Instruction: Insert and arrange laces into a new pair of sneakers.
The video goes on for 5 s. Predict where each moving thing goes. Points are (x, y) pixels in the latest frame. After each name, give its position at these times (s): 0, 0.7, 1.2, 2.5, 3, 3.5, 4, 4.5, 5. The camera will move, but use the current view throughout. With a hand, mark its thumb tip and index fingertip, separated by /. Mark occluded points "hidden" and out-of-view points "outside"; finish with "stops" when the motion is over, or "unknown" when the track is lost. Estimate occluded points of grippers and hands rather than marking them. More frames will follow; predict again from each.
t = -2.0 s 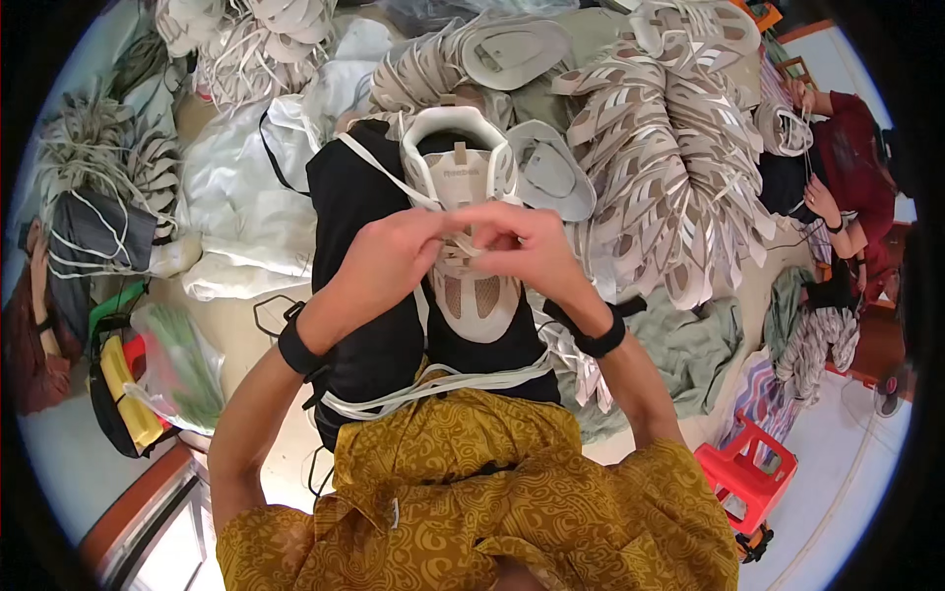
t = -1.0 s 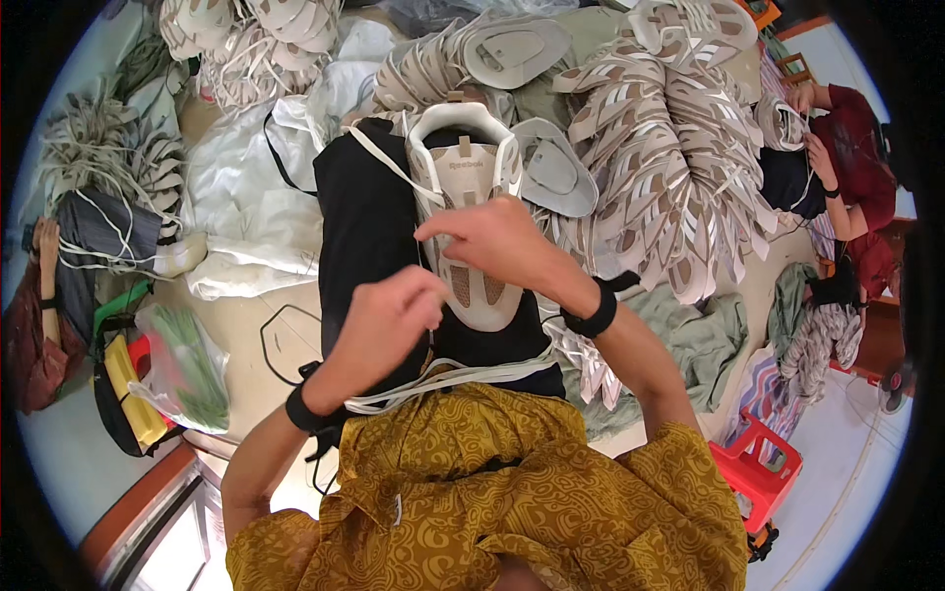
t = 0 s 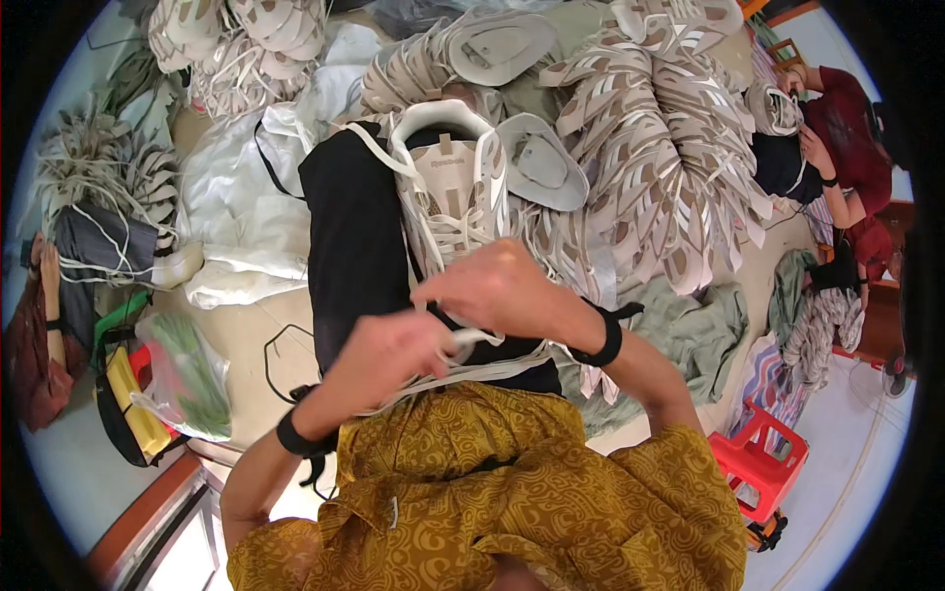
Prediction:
flat cream shoelace: (456, 239) (463, 237) (465, 241) (461, 227) (456, 228) (448, 239) (436, 232) (439, 233) (450, 229)
left hand: (442, 348)/(446, 344) (386, 229)/(401, 237) (359, 299)/(380, 311) (431, 233)/(443, 209) (427, 229)/(421, 222) (421, 243)/(411, 243) (413, 275)/(402, 262) (411, 305)/(399, 293) (414, 287)/(410, 280)
right hand: (446, 303)/(424, 293) (474, 486)/(461, 488) (459, 484)/(442, 493) (590, 62)/(583, 24) (473, 211)/(456, 202) (462, 218)/(449, 210) (458, 211)/(439, 203) (502, 279)/(464, 249) (552, 74)/(513, 29)

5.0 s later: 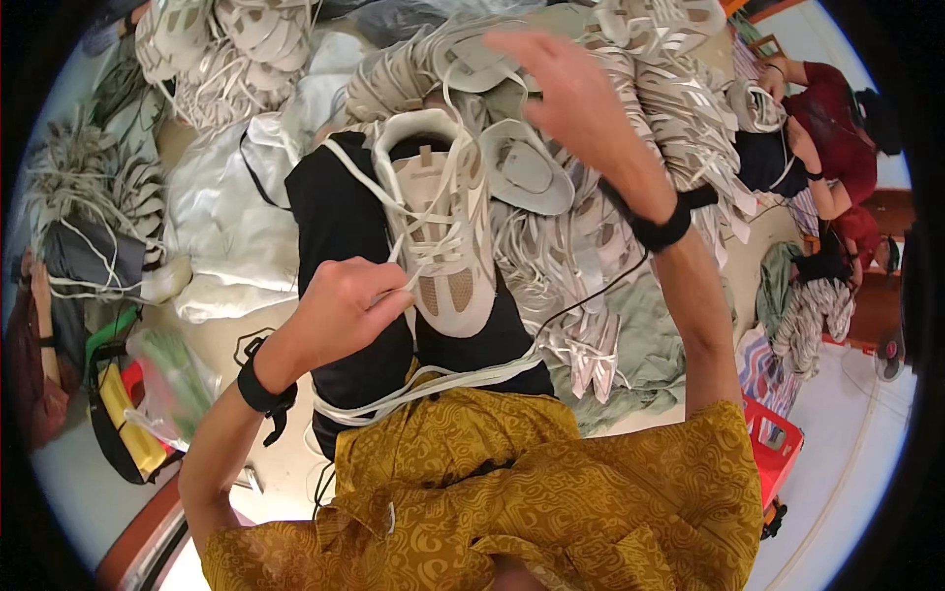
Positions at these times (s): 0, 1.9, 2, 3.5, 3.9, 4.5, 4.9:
flat cream shoelace: (436, 241) (356, 312) (362, 262) (443, 246) (440, 246) (436, 247) (429, 248)
left hand: (403, 298)/(399, 291) (111, 451)/(127, 411) (74, 378)/(95, 341) (409, 217)/(417, 197) (585, 472)/(576, 455) (559, 456)/(570, 436) (216, 50)/(228, 33)
right hand: (531, 85)/(493, 42) (382, 297)/(341, 278) (408, 267)/(370, 245) (696, 404)/(707, 369) (640, 315)/(638, 283) (774, 362)/(781, 353) (613, 191)/(614, 121)

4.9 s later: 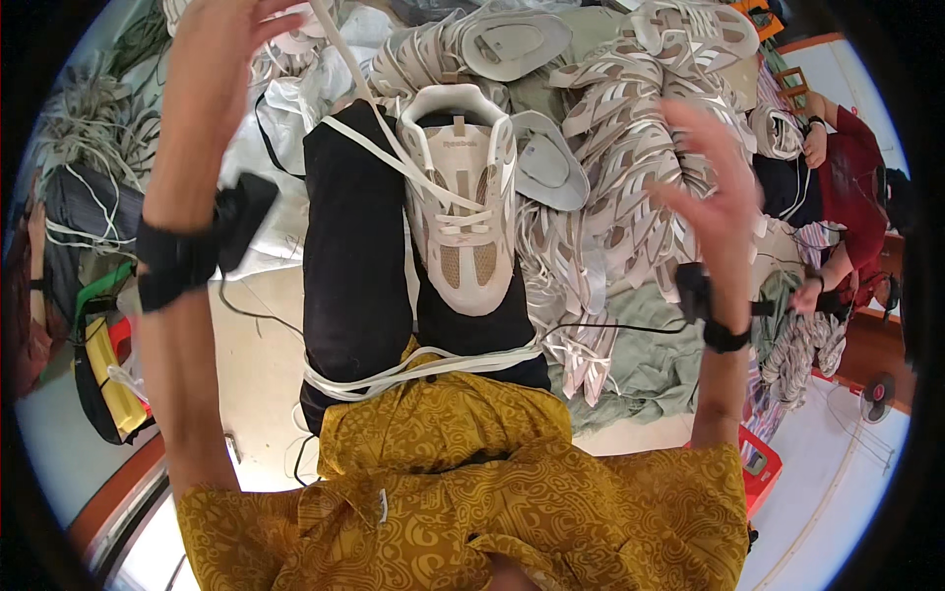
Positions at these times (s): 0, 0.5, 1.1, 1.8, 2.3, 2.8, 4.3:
flat cream shoelace: (461, 219) (462, 221) (469, 226) (477, 219) (474, 222) (490, 220) (522, 210)
left hand: outside (431, 224)/(437, 212) (444, 230)/(457, 215) (531, 311)/(531, 302) (566, 451)/(564, 435) (571, 343)/(573, 355) outside
right hand: (650, 193)/(662, 125) (489, 217)/(468, 201) (510, 270)/(488, 232) (640, 372)/(644, 332) (491, 245)/(487, 192) (719, 425)/(712, 421) (520, 217)/(512, 168)

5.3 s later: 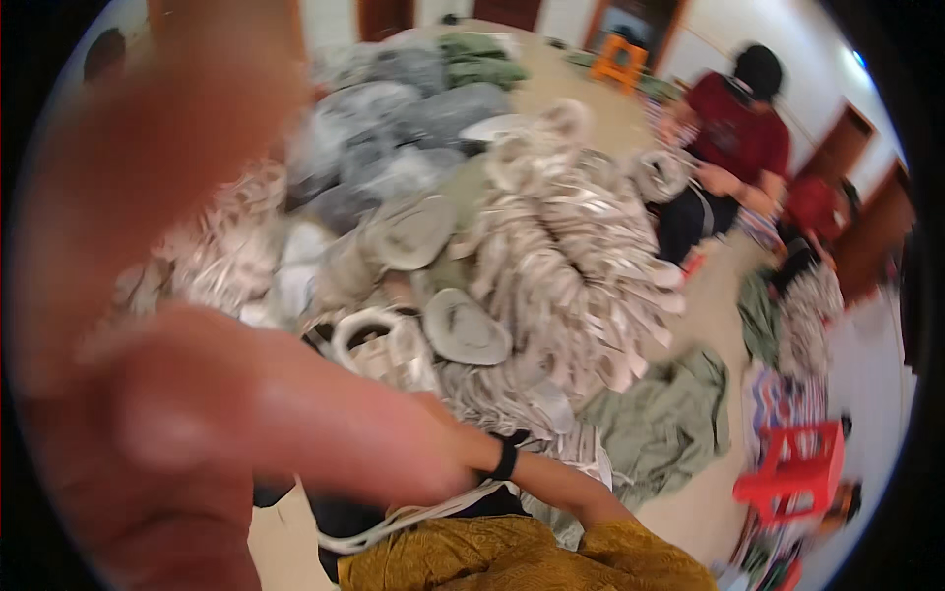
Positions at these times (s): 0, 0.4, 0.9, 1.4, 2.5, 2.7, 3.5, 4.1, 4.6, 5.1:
beige Reebok sneaker upper: (391, 362) (410, 384) (436, 411) (426, 381) (428, 382) (428, 381) (431, 386) stops
flat cream shoelace: hidden hidden hidden (382, 373) (403, 378) (403, 378) (407, 397) (399, 408) (412, 404) (417, 412)
right hand: (424, 414)/(410, 403) (425, 419)/(409, 406) (428, 415)/(415, 400) (411, 412)/(401, 394) (400, 405)/(395, 392) (405, 402)/(396, 385) (425, 404)/(416, 397) (425, 405)/(403, 383) (418, 408)/(397, 383) (422, 421)/(404, 393)

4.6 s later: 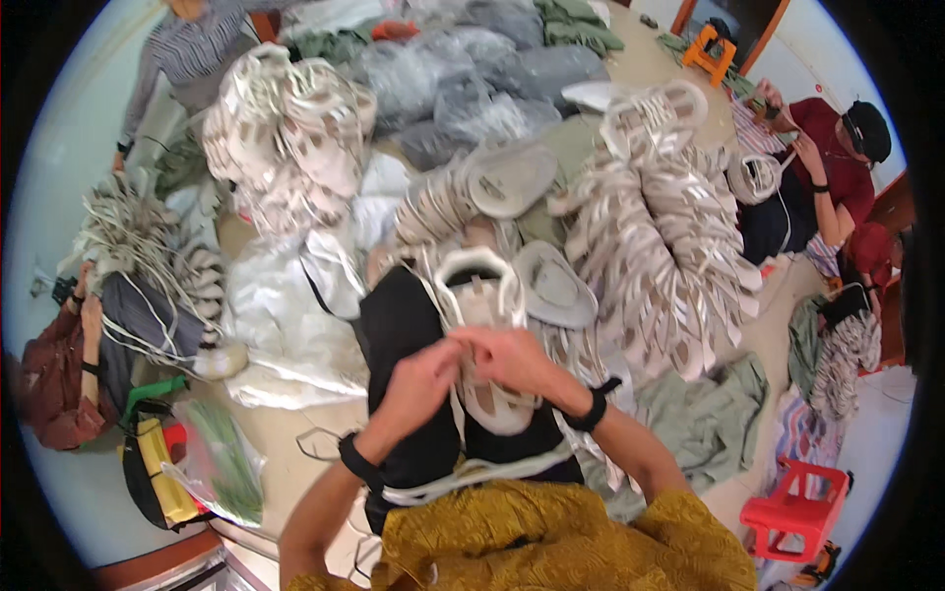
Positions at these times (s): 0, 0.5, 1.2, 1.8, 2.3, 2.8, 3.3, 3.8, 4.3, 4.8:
beige Reebok sneaker upper: (489, 340) (486, 344) (471, 332) (487, 333) stops
flat cream shoelace: (467, 359) (469, 368) (439, 329) (479, 363) (473, 412) (475, 422) (470, 408) (488, 443) (521, 484) (508, 387)
left hand: (453, 369)/(457, 353) (472, 379)/(468, 373) (481, 423)/(474, 406) (443, 375)/(456, 394) (469, 415)/(472, 428) (455, 427)/(467, 433) (446, 375)/(457, 387) (528, 547)/(526, 546) (501, 510)/(504, 514) (485, 403)/(503, 424)
right hand: (473, 363)/(454, 335) (475, 378)/(458, 346) (443, 374)/(439, 368) (470, 428)/(447, 419) (456, 392)/(445, 371) (457, 391)/(447, 384) (476, 508)/(460, 505) (447, 435)/(437, 416) (493, 456)/(485, 453) (523, 519)/(512, 519)

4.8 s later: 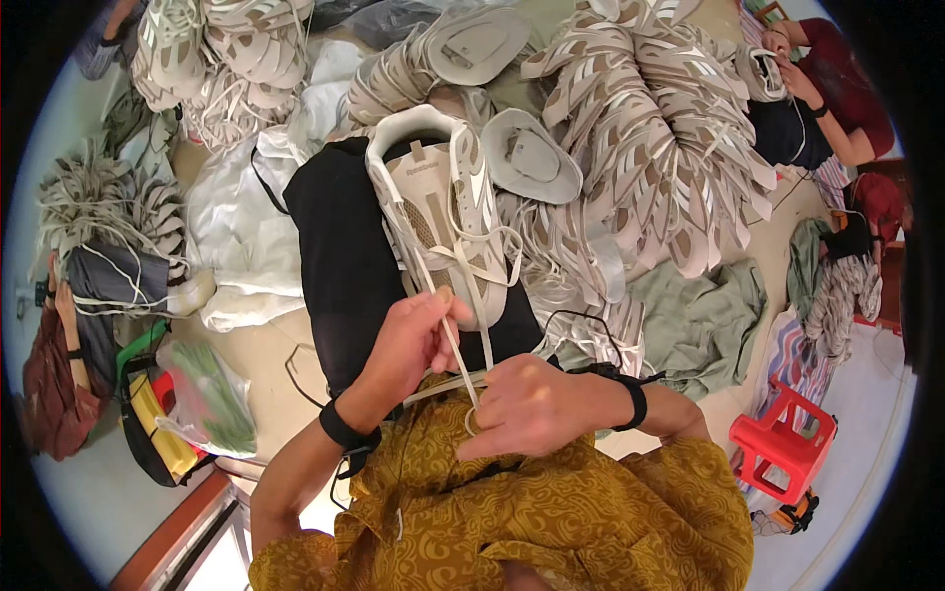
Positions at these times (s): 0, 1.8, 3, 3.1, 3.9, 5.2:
beige Reebok sneaker upper: (440, 216) (440, 216) (435, 216) (455, 206) (426, 181) (420, 181)
flat cream shoelace: (467, 273) hidden (423, 234) (413, 213) (440, 174) (424, 175)
right hand: (490, 444)/(474, 446) (509, 285)/(486, 225) (455, 247)/(425, 209) (455, 227)/(436, 206) (407, 226)/(394, 218) (389, 233)/(380, 229)

